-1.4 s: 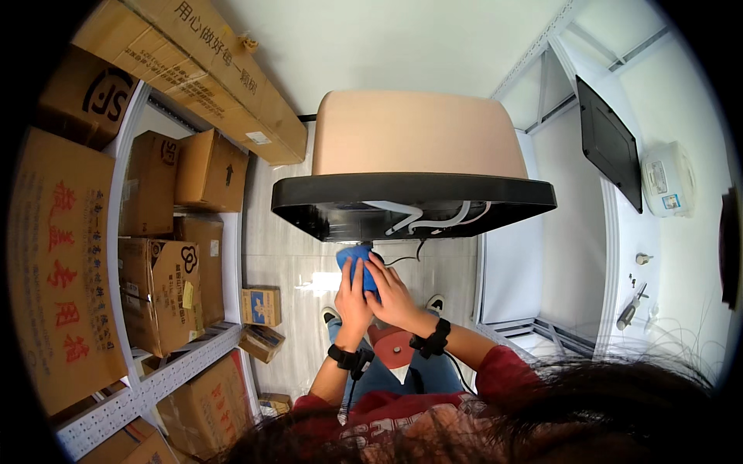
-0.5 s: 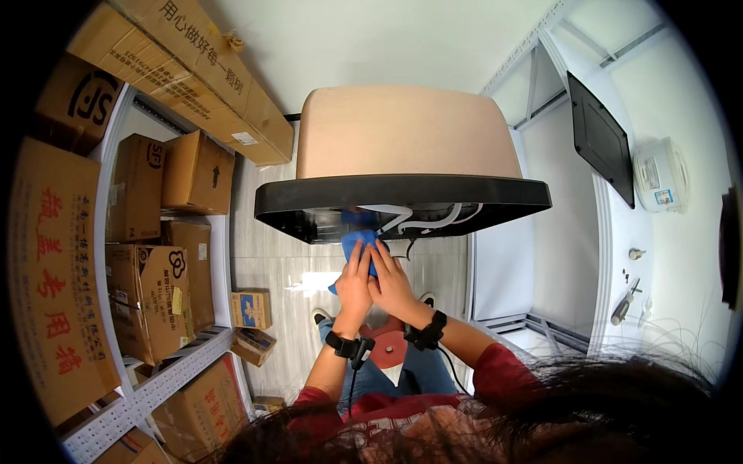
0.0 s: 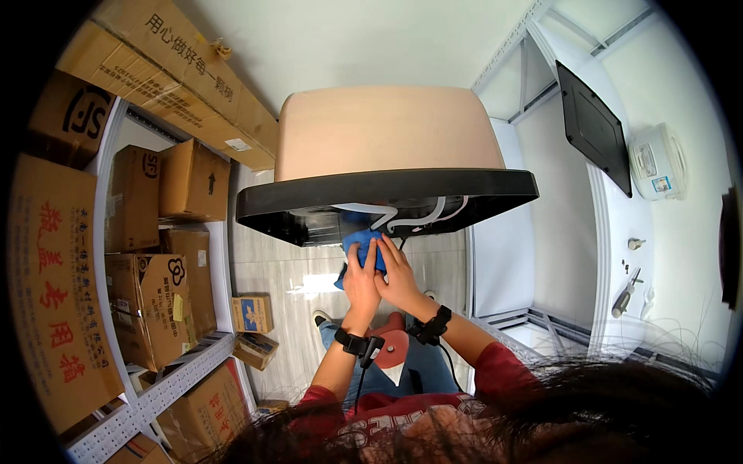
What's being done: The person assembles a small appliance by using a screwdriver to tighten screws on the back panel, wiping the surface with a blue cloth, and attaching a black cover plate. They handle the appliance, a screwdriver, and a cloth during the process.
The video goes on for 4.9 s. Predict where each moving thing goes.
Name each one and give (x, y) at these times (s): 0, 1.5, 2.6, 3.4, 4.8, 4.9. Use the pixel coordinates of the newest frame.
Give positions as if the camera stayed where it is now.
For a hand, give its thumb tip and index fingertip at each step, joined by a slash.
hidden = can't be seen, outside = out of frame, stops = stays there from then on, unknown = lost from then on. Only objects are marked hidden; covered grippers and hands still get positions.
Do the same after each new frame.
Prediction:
blue cloth: (363, 249) (399, 244) (433, 238) (441, 238) (344, 246) (308, 242)
left hand: (374, 270)/(373, 241) (407, 264)/(400, 230) (434, 256)/(432, 224) (438, 259)/(450, 224) (264, 248)/(257, 192) (249, 230)/(250, 171)
right hand: (378, 273)/(379, 240) (408, 264)/(411, 232) (435, 262)/(439, 232) (447, 263)/(453, 239) (365, 259)/(396, 235) (324, 247)/(344, 223)

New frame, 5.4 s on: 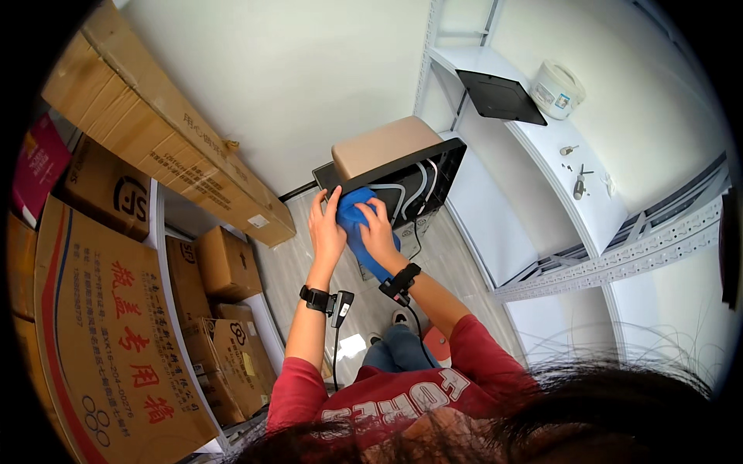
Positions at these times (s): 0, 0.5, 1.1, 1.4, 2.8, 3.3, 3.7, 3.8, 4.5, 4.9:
blue cloth: (361, 225) (366, 203) (428, 181) (451, 166) (427, 222) (457, 226) (510, 184) (513, 189) (517, 89) (492, 106)
left hand: (332, 222)/(339, 189) (336, 221)/(337, 186) (341, 219)/(333, 186) (398, 193)/(393, 162) (412, 248)/(410, 223) (435, 254)/(427, 226) (479, 202)/(469, 188) (488, 196)/(478, 182) (501, 120)/(493, 98) (483, 126)/(458, 105)
right hand: (364, 226)/(359, 207) (392, 199)/(380, 170) (459, 168)/(460, 145) (471, 172)/(471, 148) (429, 243)/(417, 226) (465, 231)/(455, 212) (533, 201)/(540, 171) (530, 208)/(545, 174) (523, 99)/(526, 79) (500, 128)/(494, 101)

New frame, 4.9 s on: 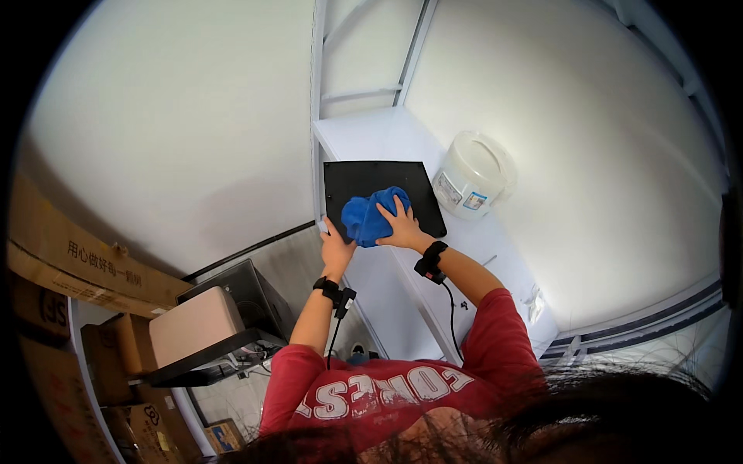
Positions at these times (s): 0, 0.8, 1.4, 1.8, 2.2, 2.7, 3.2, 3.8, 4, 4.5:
blue cloth: (371, 216) (367, 201) (369, 219) (362, 218) (331, 212) (312, 204) (364, 180) (342, 204) (334, 220) (384, 186)
black cover plate: (382, 195) (372, 213) (375, 223) (372, 226) (371, 225) (373, 225) (366, 232) (372, 223) stops
left hand: (357, 244)/(324, 219) (361, 265)/(325, 249) (341, 247)/(317, 235) (344, 253)/(319, 247) (345, 257)/(320, 249) (344, 261)/(319, 256) (344, 259)/(319, 252) (345, 258)/(316, 239) (345, 259)/(319, 239) (344, 256)/(317, 230)
right hand: (379, 247)/(376, 208) (373, 224)/(371, 195) (377, 239)/(377, 211) (364, 237)/(368, 206) (339, 229)/(325, 204) (319, 216)/(304, 203) (369, 196)/(366, 179) (354, 233)/(353, 204) (348, 240)/(343, 212) (383, 200)/(376, 195)

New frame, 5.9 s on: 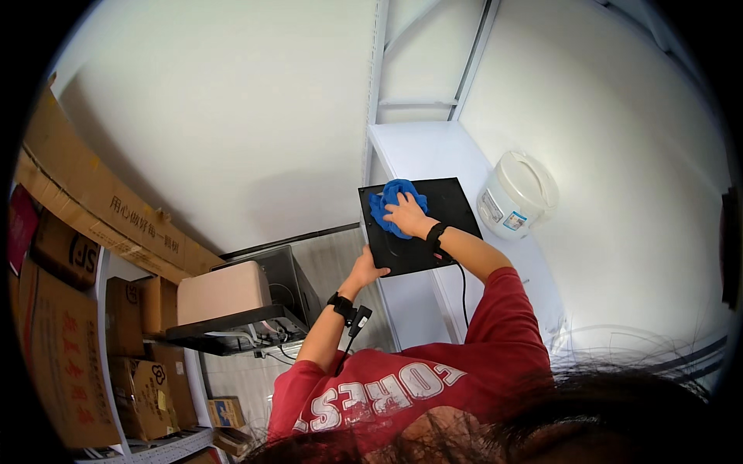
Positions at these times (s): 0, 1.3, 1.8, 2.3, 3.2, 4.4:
blue cloth: (396, 205) (453, 233) (445, 235) (469, 163) (431, 128) (411, 206)
black cover plate: (419, 225) (405, 219) (403, 216) (389, 173) (384, 161) (383, 183)
left hand: (387, 271)/(368, 245) (389, 263)/(400, 240) (406, 257)/(419, 242) (374, 200)/(375, 193) (343, 167)/(342, 186) (378, 214)/(368, 199)
right hand: (394, 224)/(387, 223) (449, 255)/(444, 232) (446, 254)/(439, 236) (472, 187)/(484, 160) (415, 164)/(420, 130) (412, 236)/(405, 208)

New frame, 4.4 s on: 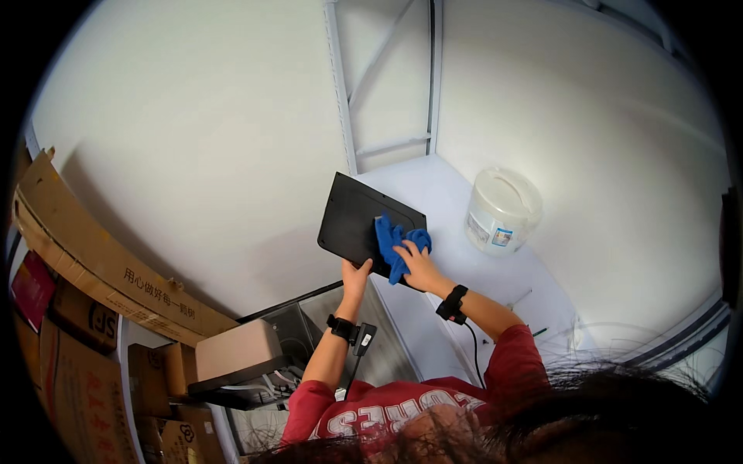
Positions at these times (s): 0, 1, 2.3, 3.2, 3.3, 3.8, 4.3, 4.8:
blue cloth: (398, 245) (383, 238) (436, 243) stops
black cover plate: (370, 229) (367, 214) (330, 251) (356, 443) (352, 442) (274, 438) (274, 438) (286, 415)
left hand: (371, 258)/(359, 245) (364, 256)/(356, 241) (339, 316)/(327, 299) (301, 414)/(284, 410) (297, 423)/(282, 420) (261, 431)/(260, 427) (280, 428)/(271, 418) (282, 399)/(253, 374)
right hand: (407, 272)/(395, 247) (400, 266)/(381, 251) (330, 290)/(309, 283) (434, 459)/outside (429, 446)/(475, 441) (332, 408)/(331, 389) (301, 374)/(294, 357) (285, 365)/(277, 348)

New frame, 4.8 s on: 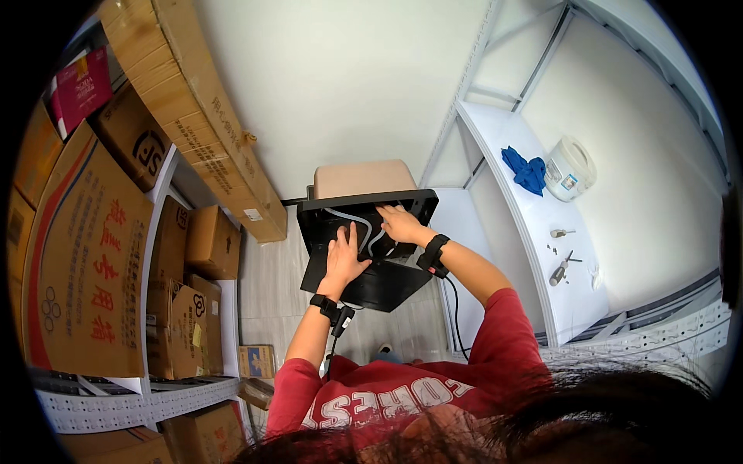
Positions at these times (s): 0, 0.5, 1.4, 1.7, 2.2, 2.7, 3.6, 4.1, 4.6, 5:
black cover plate: (367, 280) (354, 268) (358, 268) (352, 266) (370, 233) stops
left hand: (366, 262)/(351, 223) (356, 252)/(339, 221) (354, 251)/(338, 231) (349, 247)/(334, 242) (325, 228)/(300, 205) (313, 238)/(304, 233) (326, 221)/(296, 204) (323, 220)/(292, 204) (317, 224)/(293, 214) (317, 230)/(296, 219)
right hand: (382, 226)/(378, 208) (349, 235)/(337, 215) (380, 242)/(377, 223) (395, 255)/(392, 241) (421, 215)/(422, 209) (418, 215)/(417, 209) (409, 212)/(415, 194) (404, 211)/(416, 185) (407, 212)/(444, 185) (406, 214)/(443, 186)

